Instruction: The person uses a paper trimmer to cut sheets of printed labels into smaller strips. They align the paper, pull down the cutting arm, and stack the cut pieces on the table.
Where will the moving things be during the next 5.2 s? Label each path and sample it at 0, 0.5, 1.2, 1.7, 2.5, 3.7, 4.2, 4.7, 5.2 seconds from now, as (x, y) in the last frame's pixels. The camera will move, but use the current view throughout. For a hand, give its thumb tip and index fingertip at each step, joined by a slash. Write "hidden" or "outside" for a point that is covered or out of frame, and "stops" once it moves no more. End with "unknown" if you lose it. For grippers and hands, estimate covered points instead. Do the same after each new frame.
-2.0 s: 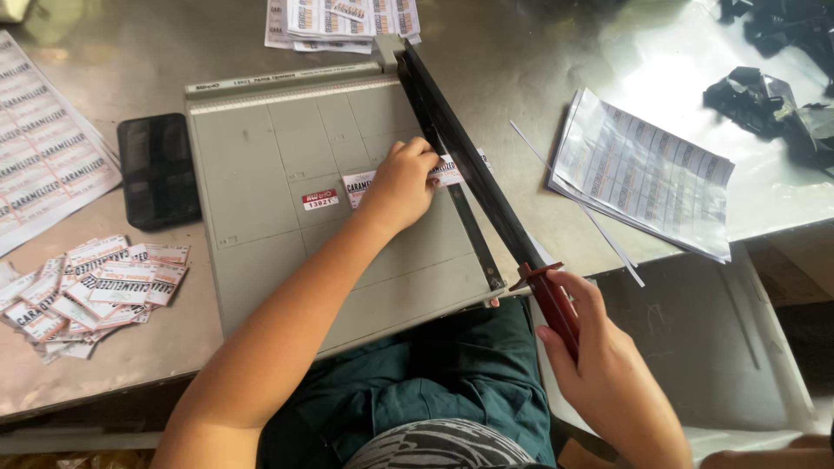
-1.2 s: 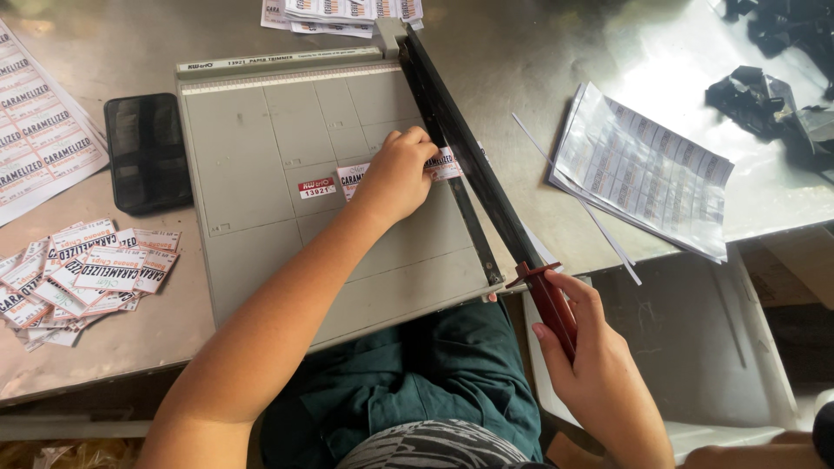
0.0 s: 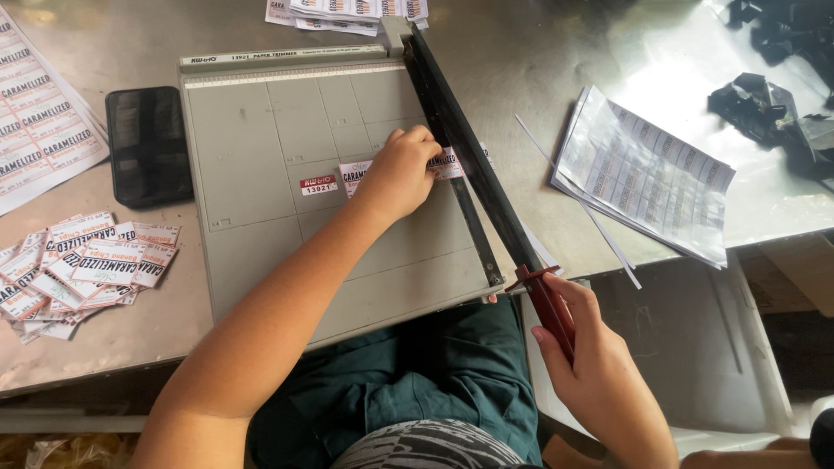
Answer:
strip of printed labels: (405, 169) (406, 170) (432, 168) (437, 172) (435, 164) (435, 164) (441, 163) stops
left hand: (429, 172)/(441, 156) (431, 174)/(442, 158) (428, 164)/(424, 152) (434, 178)/(440, 161) (440, 173)/(443, 154) (440, 172)/(445, 154) (424, 156)/(426, 147) (439, 170)/(440, 153) (440, 171)/(442, 153)
right hand: (536, 328)/(551, 277) (538, 332)/(554, 288) (533, 327)/(547, 280) (552, 329)/(562, 285) (536, 330)/(547, 282) (513, 322)/(525, 283) (556, 319)/(564, 280) (543, 327)/(551, 290) (539, 326)/(549, 288)

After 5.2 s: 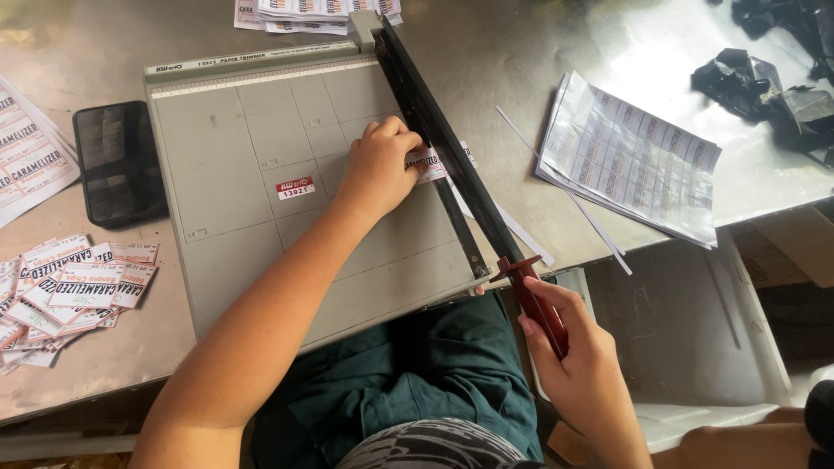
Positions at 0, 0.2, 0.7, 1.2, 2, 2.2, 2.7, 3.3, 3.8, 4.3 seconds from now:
strip of printed labels: (425, 164) (425, 163) (423, 163) (422, 164) (419, 163) (415, 164) (432, 145) (415, 144) stops
small cut printed label: hidden hidden hidden hidden hidden (481, 196) (481, 196) (478, 131) hidden hidden
left hand: (421, 168)/(422, 150) (420, 169)/(420, 150) (417, 168)/(420, 150) (419, 167)/(419, 149) (431, 181)/(403, 153) (418, 163)/(401, 146) (433, 145)/(432, 139) (408, 136)/(423, 122) (401, 146)/(411, 118) (403, 144)/(416, 128)
right hand: (525, 320)/(533, 280) (525, 322)/(533, 282) (523, 320)/(530, 281) (522, 325)/(528, 285) (459, 168)/(474, 147) (466, 168)/(473, 152) (460, 134)/(458, 100) (485, 131)/(493, 124) (476, 188)/(477, 163) (483, 187)/(475, 181)

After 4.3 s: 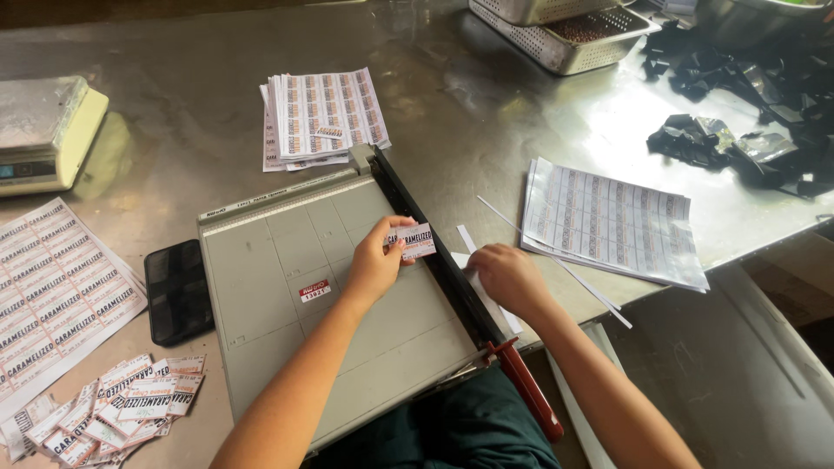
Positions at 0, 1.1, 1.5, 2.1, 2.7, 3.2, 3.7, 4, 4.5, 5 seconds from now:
black trimmer cutting arm with red handle: (461, 287) (461, 287) (461, 287) (461, 287) (461, 287) (461, 287) (497, 267) (482, 281) (471, 276) (483, 254)
strip of printed labels: (410, 241) (112, 309) hidden hidden hidden hidden hidden hidden hidden hidden
full sheet of Caramelized labels: (50, 300) (50, 300) (50, 300) (50, 300) (50, 300) outside (114, 220) (202, 259) (367, 333) (389, 324)
left hand: (402, 242)/(411, 228) (93, 321)/(79, 285) (157, 361)/(117, 334) (277, 261)/(258, 215) (138, 304)/(101, 250) (140, 294)/(111, 259) (164, 265)/(146, 235) (242, 240)/(221, 222) (361, 277)/(341, 232) (388, 255)/(382, 209)
right hand: (479, 266)/(471, 262) (540, 297)/(535, 275) (564, 329)/(557, 306) (536, 380)/(528, 337) (565, 333)/(556, 317) (563, 331)/(553, 316) (551, 386)/(540, 340) (530, 399)/(522, 349) (512, 399)/(525, 330) (560, 341)/(535, 304)

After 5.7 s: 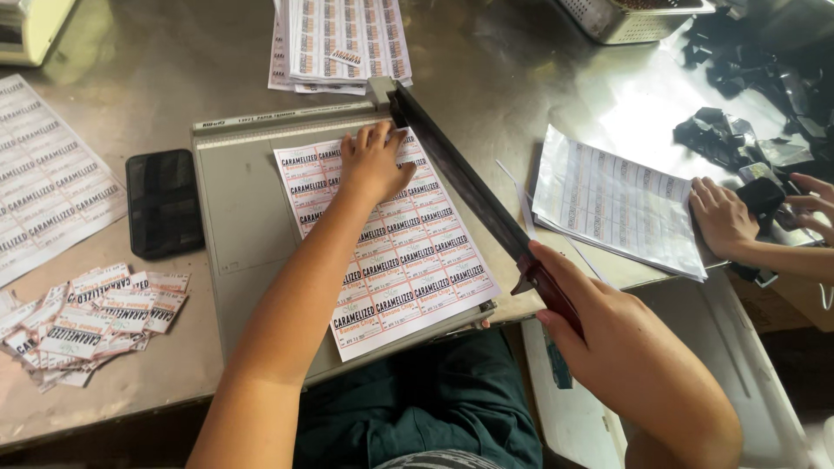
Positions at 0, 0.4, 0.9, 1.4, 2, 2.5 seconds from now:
black trimmer cutting arm with red handle: (493, 215) (490, 218) (488, 215) (483, 222) (478, 225) (472, 225)
left hand: (415, 166)/(404, 128) (414, 166)/(405, 129) (416, 165)/(406, 131) (419, 167)/(410, 134) (429, 180)/(411, 138) (431, 178)/(414, 134)
right hand: (540, 315)/(537, 237) (535, 318)/(533, 239) (545, 317)/(540, 243) (538, 326)/(531, 251) (532, 336)/(528, 264) (532, 337)/(526, 267)

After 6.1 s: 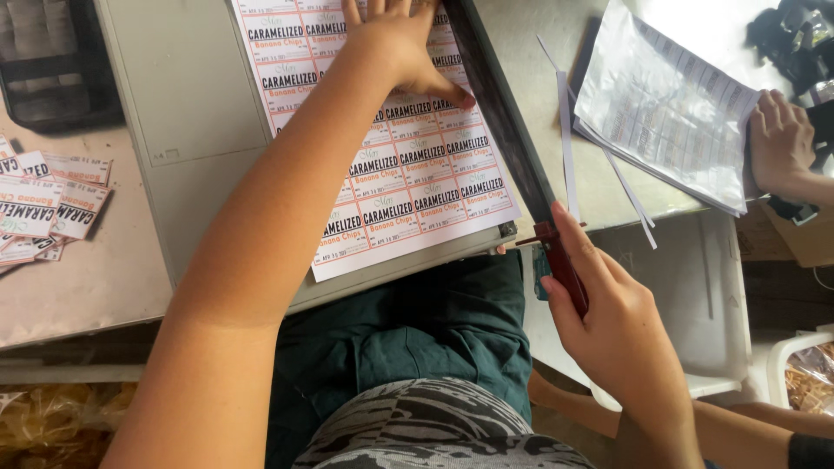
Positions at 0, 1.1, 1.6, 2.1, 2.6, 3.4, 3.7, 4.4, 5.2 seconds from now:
black trimmer cutting arm with red handle: (513, 137) (500, 141) (503, 144) (508, 146) (495, 139) (645, 156) (595, 155) (546, 114) (559, 117)
full sheet of Caramelized labels: (375, 111) hidden (367, 119) (372, 118) (367, 104) (294, 158) (319, 94) stops
right hand: (545, 281)/(559, 201) (529, 282)/(544, 212) (529, 284)/(542, 210) (530, 279)/(545, 207) (524, 281)/(539, 218) outside/(661, 240) (633, 332)/(620, 232) (599, 299)/(617, 213) (633, 296)/(643, 227)

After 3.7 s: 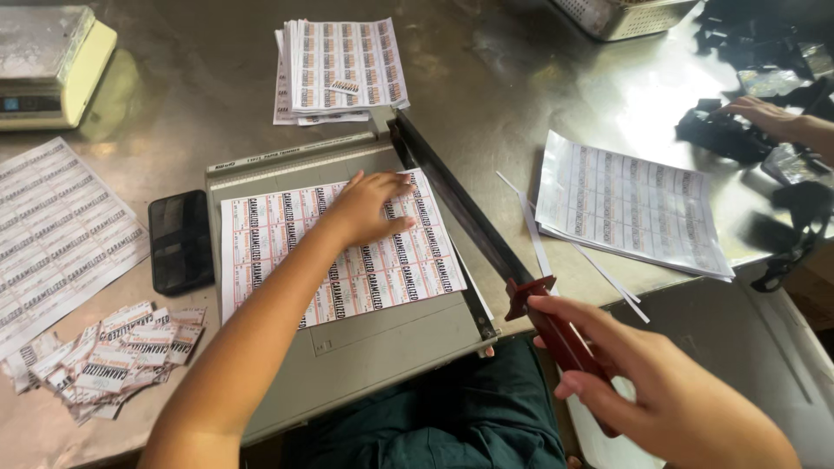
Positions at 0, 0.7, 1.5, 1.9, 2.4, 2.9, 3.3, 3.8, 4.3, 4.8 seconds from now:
black trimmer cutting arm with red handle: (498, 254) (479, 234) (485, 234) (477, 238) stops
left hand: (411, 223)/(404, 183) (420, 207)/(403, 171) (420, 207)/(407, 173) stops
right hand: (562, 378)/(540, 303) (557, 363)/(548, 291) (574, 354)/(564, 297) (554, 355)/(546, 300) (553, 353)/(546, 298) (550, 356)/(543, 303) (550, 361)/(544, 306) (549, 362)/(545, 308) (551, 365)/(545, 312) (548, 371)/(542, 316)

